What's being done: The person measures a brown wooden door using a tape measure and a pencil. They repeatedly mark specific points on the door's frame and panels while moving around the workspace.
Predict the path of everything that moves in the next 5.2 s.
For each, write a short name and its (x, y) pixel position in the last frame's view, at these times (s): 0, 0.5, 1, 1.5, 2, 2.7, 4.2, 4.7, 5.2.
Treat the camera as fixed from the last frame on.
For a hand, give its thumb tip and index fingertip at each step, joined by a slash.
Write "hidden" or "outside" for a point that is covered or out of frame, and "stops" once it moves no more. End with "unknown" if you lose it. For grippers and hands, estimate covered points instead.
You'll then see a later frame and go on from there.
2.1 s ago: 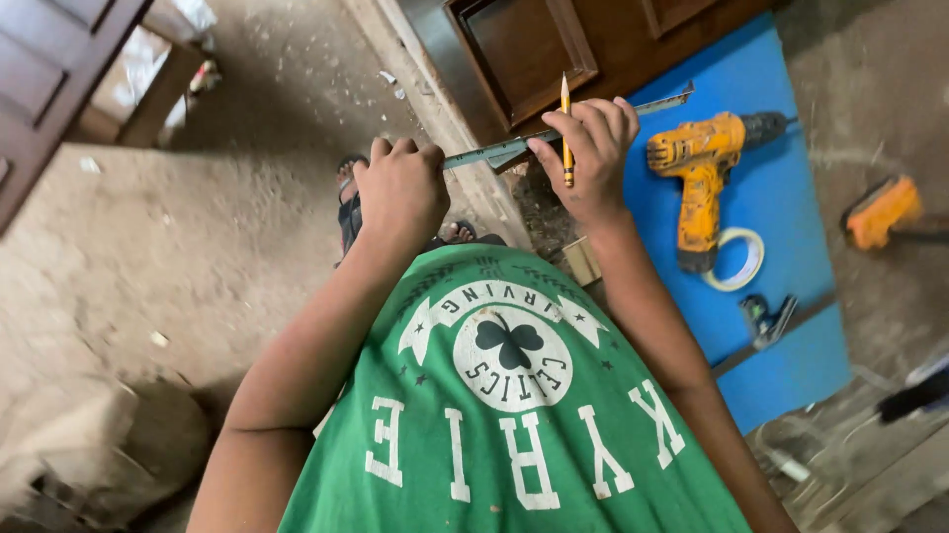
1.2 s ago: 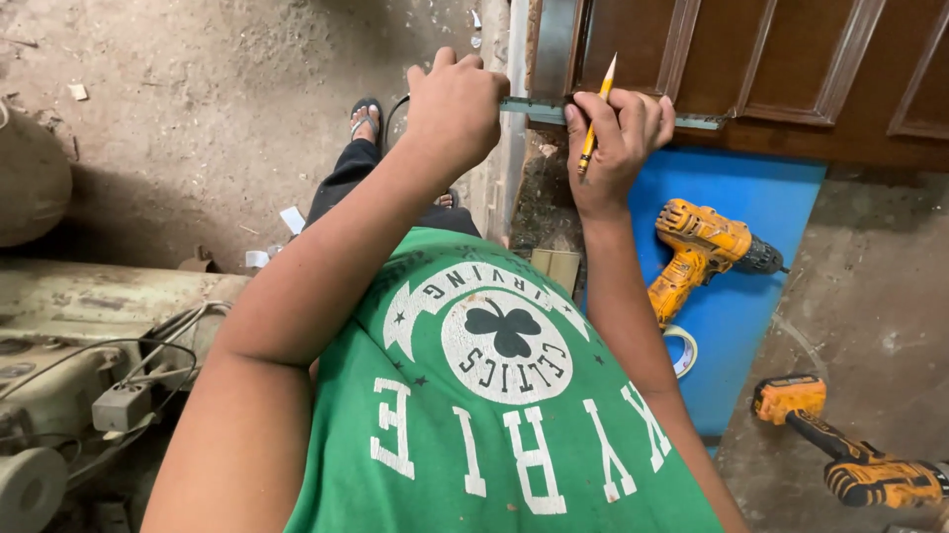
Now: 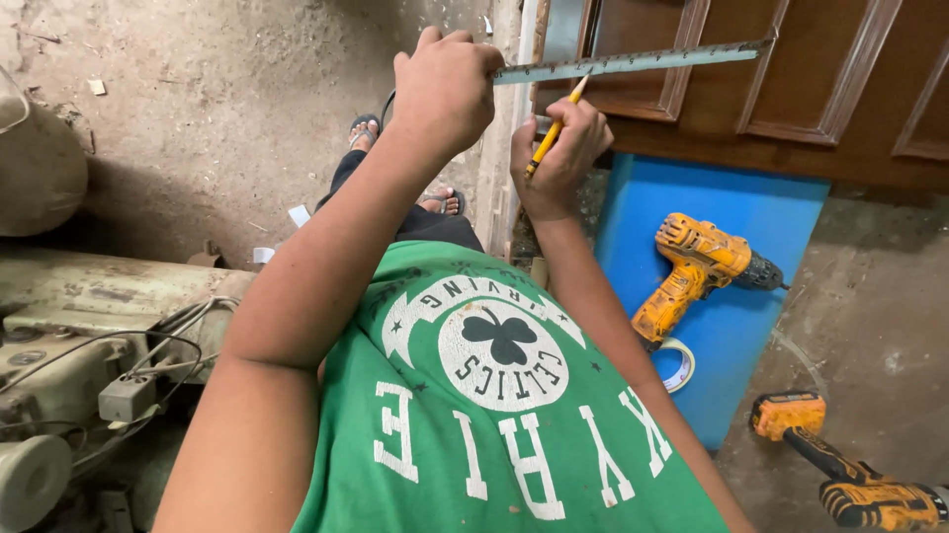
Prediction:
tape measure: (571, 68) (569, 110) (563, 114) (567, 113) (569, 113) stops
yellow pencil: (555, 129) (627, 156) (632, 146) (641, 147) (647, 149) (620, 145) (595, 144) (598, 146) (606, 146)
left hand: (473, 78)/(496, 81) (480, 119)/(507, 113) (485, 111)/(534, 95) (488, 108)/(537, 96) (486, 108)/(536, 97) (491, 110)/(533, 100) stops
right hand: (536, 125)/(551, 115) (610, 150)/(614, 137) (618, 136)/(622, 121) (625, 138)/(631, 123) (639, 141)/(635, 125) (603, 139)/(602, 135) (582, 135)/(580, 133) (586, 136)/(586, 137) (593, 137)/(591, 140)

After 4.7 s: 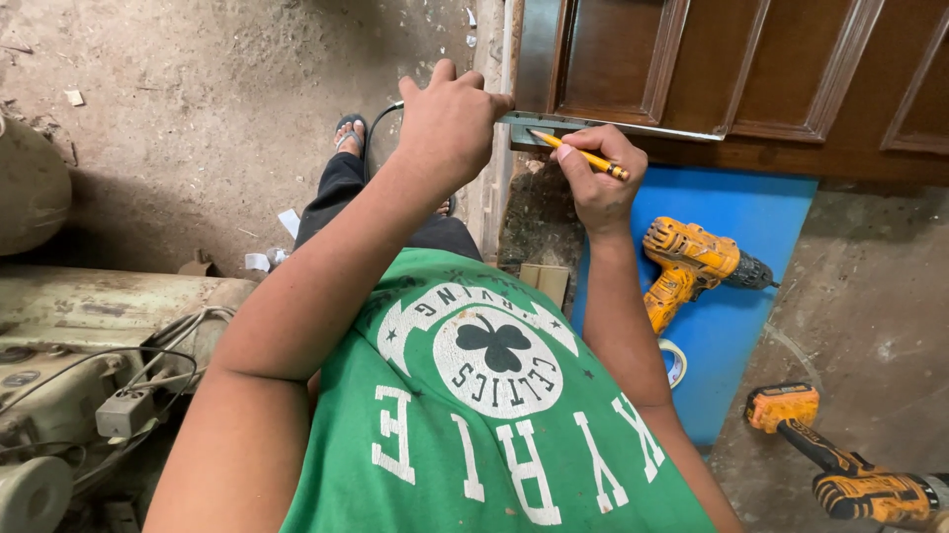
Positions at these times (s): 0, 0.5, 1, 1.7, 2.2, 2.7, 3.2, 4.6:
tape measure: (556, 120) (555, 120) (553, 121) (553, 119) (552, 120) (552, 118) (465, 41) (543, 136)
yellow pencil: (578, 154) (586, 154) (584, 154) (585, 155) (585, 153) (586, 153) (634, 185) (541, 204)
left hand: (472, 121)/(514, 102) (471, 122)/(514, 104) (471, 123)/(514, 105) (472, 124)/(515, 103) (472, 123)/(515, 103) (470, 124)/(514, 105) (389, 67)/(410, 62) (545, 64)/(557, 78)
right hand: (565, 144)/(565, 145) (572, 145)/(571, 148) (571, 145)/(568, 148) (572, 145)/(570, 148) (572, 144)/(570, 147) (573, 143)/(570, 148) (626, 183)/(628, 177) (549, 169)/(551, 185)

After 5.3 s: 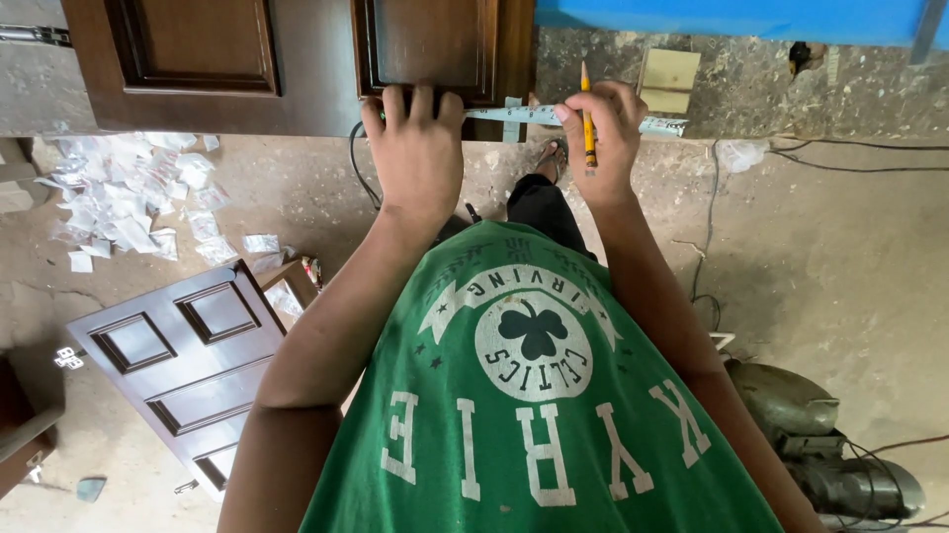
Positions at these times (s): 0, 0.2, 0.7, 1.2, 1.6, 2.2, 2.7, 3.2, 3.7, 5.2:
yellow pencil: (587, 117) (587, 111) (588, 108) (586, 105) (568, 115) (564, 112) (579, 142) (566, 148) (568, 139) (560, 111)
right hand: (557, 108)/(569, 102) (556, 105)/(569, 99) (553, 108)/(571, 96) (552, 108)/(569, 94) (533, 118)/(552, 100) (534, 116)/(551, 97) (559, 131)/(562, 130) (550, 136)/(552, 133) (543, 130)/(548, 129) (541, 106)/(545, 93)

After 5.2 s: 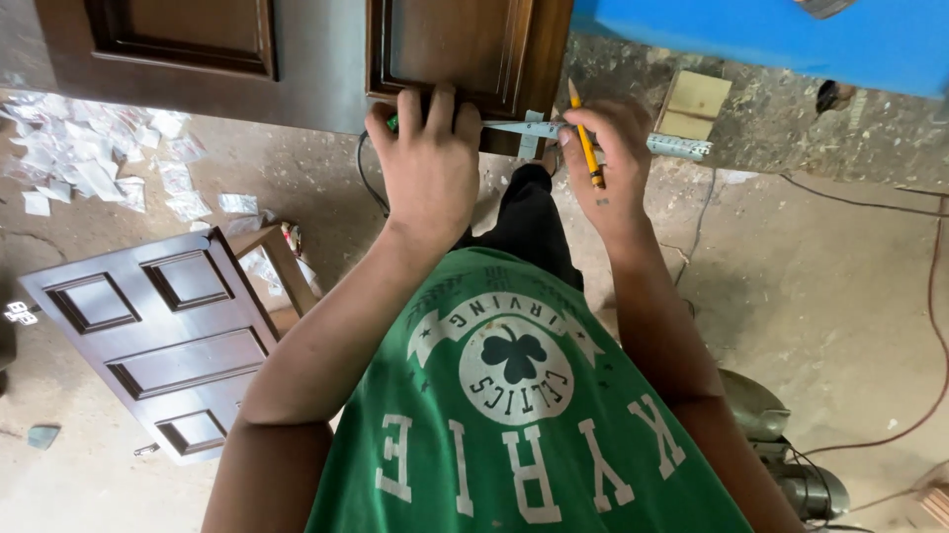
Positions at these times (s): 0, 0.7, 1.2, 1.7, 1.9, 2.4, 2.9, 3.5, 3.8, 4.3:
yellow pencil: (586, 136) (584, 147) (585, 146) (589, 143) (581, 148) (574, 149) (573, 150) (574, 146) (574, 144) (590, 190)
left hand: (450, 131)/(462, 115) (444, 132)/(458, 128) (441, 142)/(461, 130) stops
right hand: (565, 127)/(572, 115) (560, 127)/(567, 129) (561, 130)/(570, 127) (559, 138)/(578, 123) (554, 138)/(568, 126) (557, 134)/(561, 130) (554, 134)/(560, 131) (551, 136)/(562, 126) (539, 137)/(559, 124) (563, 171)/(574, 172)

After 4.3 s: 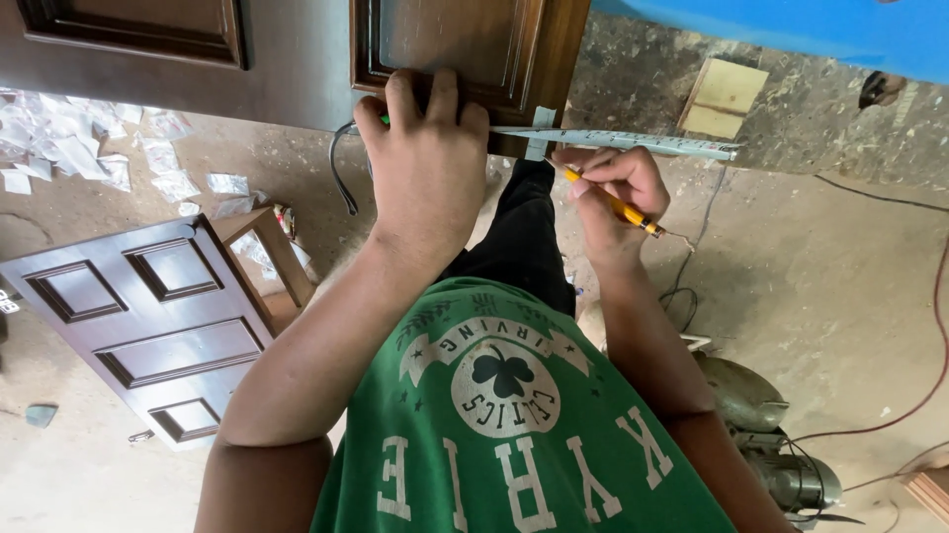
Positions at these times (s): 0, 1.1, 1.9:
left hand: (441, 142)/(462, 132) (440, 144)/(459, 133) (440, 123)/(462, 126)

